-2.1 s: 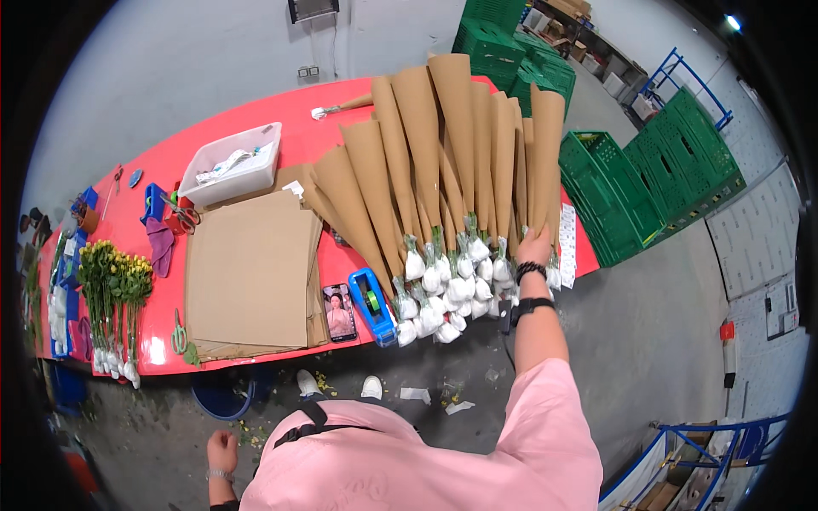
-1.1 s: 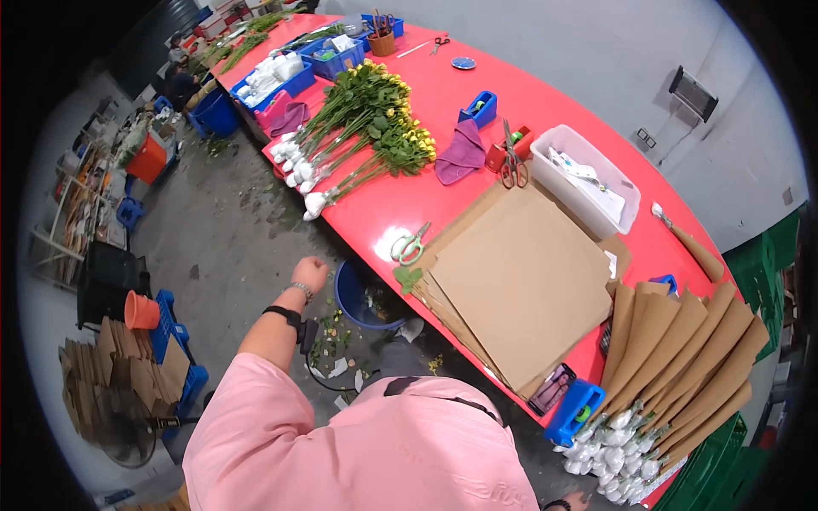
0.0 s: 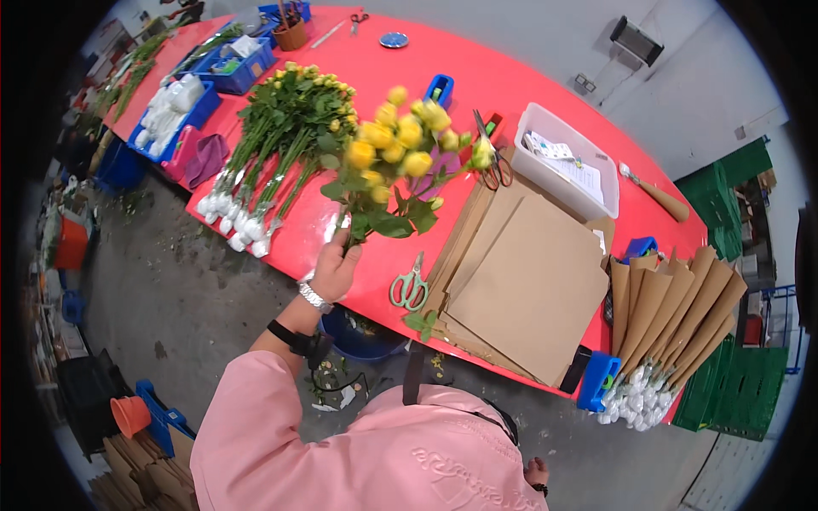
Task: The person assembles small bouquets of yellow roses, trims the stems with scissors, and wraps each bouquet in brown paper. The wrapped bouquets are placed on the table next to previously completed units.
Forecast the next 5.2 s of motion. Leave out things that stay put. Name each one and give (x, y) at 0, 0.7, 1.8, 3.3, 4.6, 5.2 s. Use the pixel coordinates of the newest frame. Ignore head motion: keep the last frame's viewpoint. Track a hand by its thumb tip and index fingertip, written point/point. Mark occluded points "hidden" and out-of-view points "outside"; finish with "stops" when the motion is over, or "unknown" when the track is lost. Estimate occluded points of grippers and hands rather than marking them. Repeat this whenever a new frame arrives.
bunch of yellow roses: (371, 204) (441, 488) (327, 434) (323, 390) (307, 406) (237, 457)
left hand: (359, 245)/(360, 240) (505, 460)/(512, 437) (438, 504)/(464, 487) (415, 487)/(432, 478) (392, 494)/(415, 478) (317, 421)/(325, 404)
right hand: (531, 459)/(533, 458) (525, 476)/(549, 468) (472, 483)/(479, 477) (447, 475)/(451, 465) (421, 474)/(424, 460) (346, 454)/(305, 477)

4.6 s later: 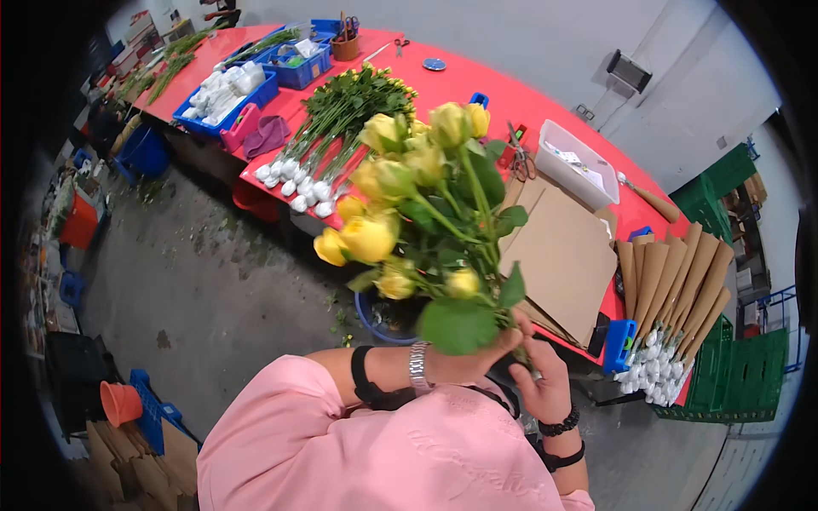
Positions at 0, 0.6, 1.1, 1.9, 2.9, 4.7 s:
bunch of yellow roses: (447, 249) (420, 225) (427, 202) (314, 289) (284, 279) (218, 259)
green-handled scissors: hidden hidden hidden (451, 249) (493, 279) (469, 273)
left hand: (521, 336)/(527, 336) (425, 304)/(434, 287) (425, 301)/(421, 274) (370, 346)/(376, 354) (318, 341)/(315, 328) (297, 329)/(306, 316)
right hand: (514, 367)/(520, 342) (516, 235)/(516, 208) (515, 193)/(521, 172) (446, 255)/(453, 255) (506, 257)/(438, 332) (462, 270)/(468, 256)

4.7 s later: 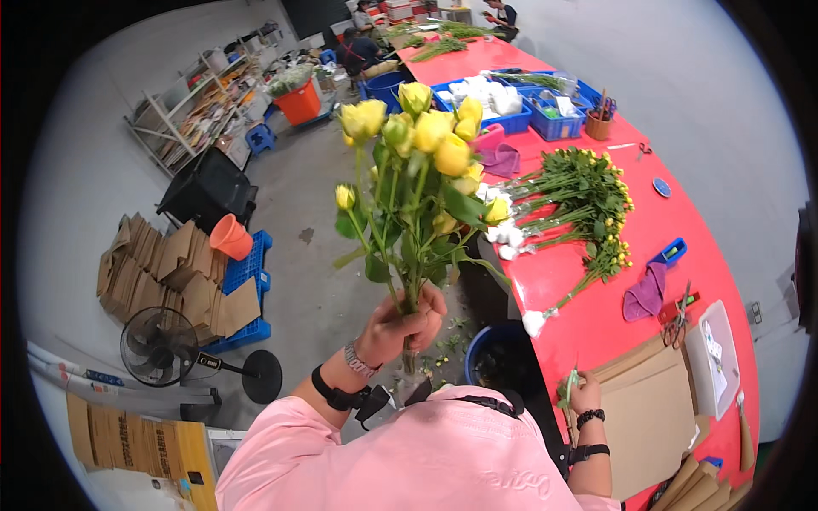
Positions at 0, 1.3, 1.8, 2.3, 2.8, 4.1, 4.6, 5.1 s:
bunch of yellow roses: (413, 230) (378, 214) (530, 280) (618, 416) (639, 460) (621, 439) (626, 440) (601, 460)
green-handled scissors: (569, 387) (594, 359) stops
brown paper sheet: (645, 422) (645, 422) (645, 422) (645, 422) (645, 422) (614, 453) (617, 419) (597, 429)
left hand: (425, 314)/(438, 311) (390, 273)/(430, 274) (531, 370)/(553, 360) (586, 465)/(587, 459) (581, 471)/(591, 464) (628, 424)/(630, 420) (641, 418)/(646, 405) (593, 455)/(605, 453)
right hand: (566, 380)/(579, 374) (471, 356)/(477, 325) (519, 413)/(521, 393) (597, 508)/(612, 495) outside (624, 487)/(631, 482) (613, 457)/(630, 459) (590, 474)/(596, 476)

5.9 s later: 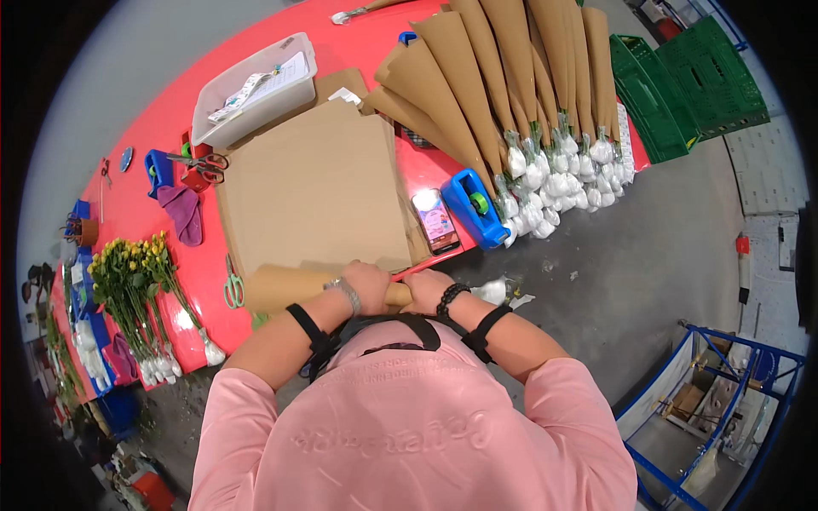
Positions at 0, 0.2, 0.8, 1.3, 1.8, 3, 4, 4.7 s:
bunch of yellow roses: (377, 293) (391, 306) (401, 310) (367, 321) (344, 371) (337, 370) (376, 324) (342, 374)
brown paper sheet: (332, 290) (358, 314) (366, 320) (333, 326) (321, 402) (337, 388) (366, 352) (334, 395)
left hand: (385, 314)/(376, 288) (403, 325)/(390, 307) (419, 330)/(394, 317) (395, 334)/(382, 317) (353, 388)/(335, 380) (352, 389)/(331, 382) (391, 355)/(375, 333) (331, 418)/(367, 354)
right hand: (407, 313)/(412, 289) (420, 312)/(423, 291) (427, 305)/(434, 291) (416, 309)/(410, 284) (429, 247)/(431, 233) (490, 203)/(495, 195) (474, 280)/(474, 277) (352, 392)/(352, 369)

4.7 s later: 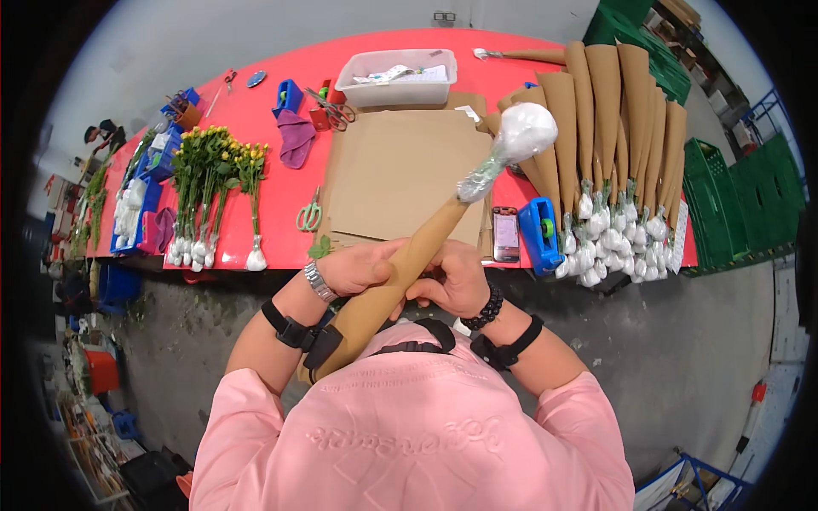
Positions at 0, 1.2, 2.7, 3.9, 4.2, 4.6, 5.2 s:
bunch of yellow roses: (409, 262) (562, 157) hidden hidden hidden hidden hidden
bunch of yellow roses: (253, 192) (253, 192) (252, 187) (277, 246) (294, 266) (301, 275) (296, 282)
brown paper sheet: (381, 294) (551, 138) (556, 134) stops
left hand: (393, 269)/(431, 265) (394, 283)/(383, 267) (270, 223)/(262, 223) (399, 281)/(403, 251) (412, 306)/(414, 261) (425, 323)/(434, 281) (413, 323)/(413, 271)
right hand: (404, 287)/(415, 269) (566, 217)/(572, 194) (500, 330)/(512, 326) (433, 289)/(424, 262) (463, 303)/(457, 279) (479, 312)/(472, 291) (473, 325)/(470, 301)

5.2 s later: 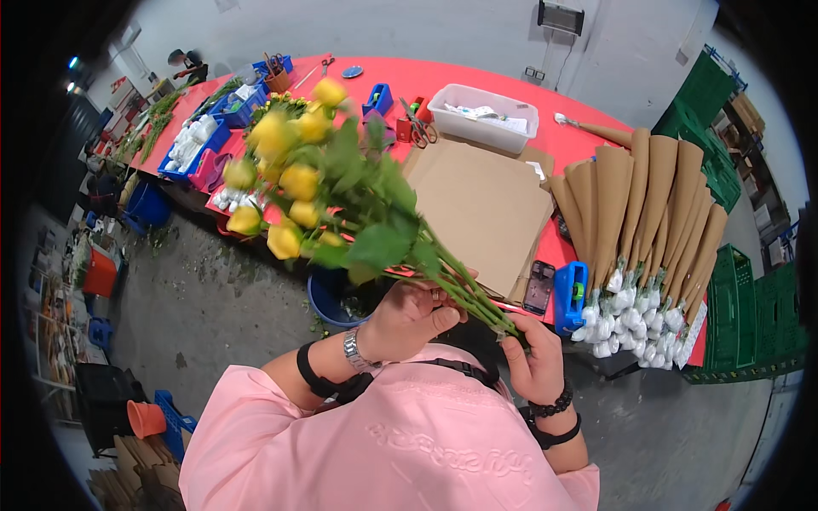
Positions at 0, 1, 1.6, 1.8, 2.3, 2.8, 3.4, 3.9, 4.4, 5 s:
bunch of yellow roses: (383, 236) (253, 203) (201, 200) (167, 206) (209, 184) (211, 180) (214, 183) (211, 196) (211, 198) (210, 205)
green-handled scissors: (369, 208) (369, 208) (369, 208) (369, 208) (377, 212) (355, 224) (340, 233) (336, 239) (350, 247) hidden
left hand: (458, 316)/(471, 274) (266, 242)/(293, 228) (201, 220)/(226, 216) (179, 223)/(196, 224) (195, 237)/(195, 250) (187, 239)/(188, 248) (183, 254)/(182, 259) (182, 265)/(180, 269) (184, 274)/(187, 282) (183, 276)/(187, 282)
right hand: (504, 339)/(506, 318) (321, 276)/(316, 273) (245, 243)/(245, 240) (311, 219)/(317, 218) (372, 221)/(387, 216) (354, 222)/(359, 214) (343, 240)/(348, 227) (340, 248)/(344, 235) (355, 247)/(358, 239) (369, 253)/(369, 247)

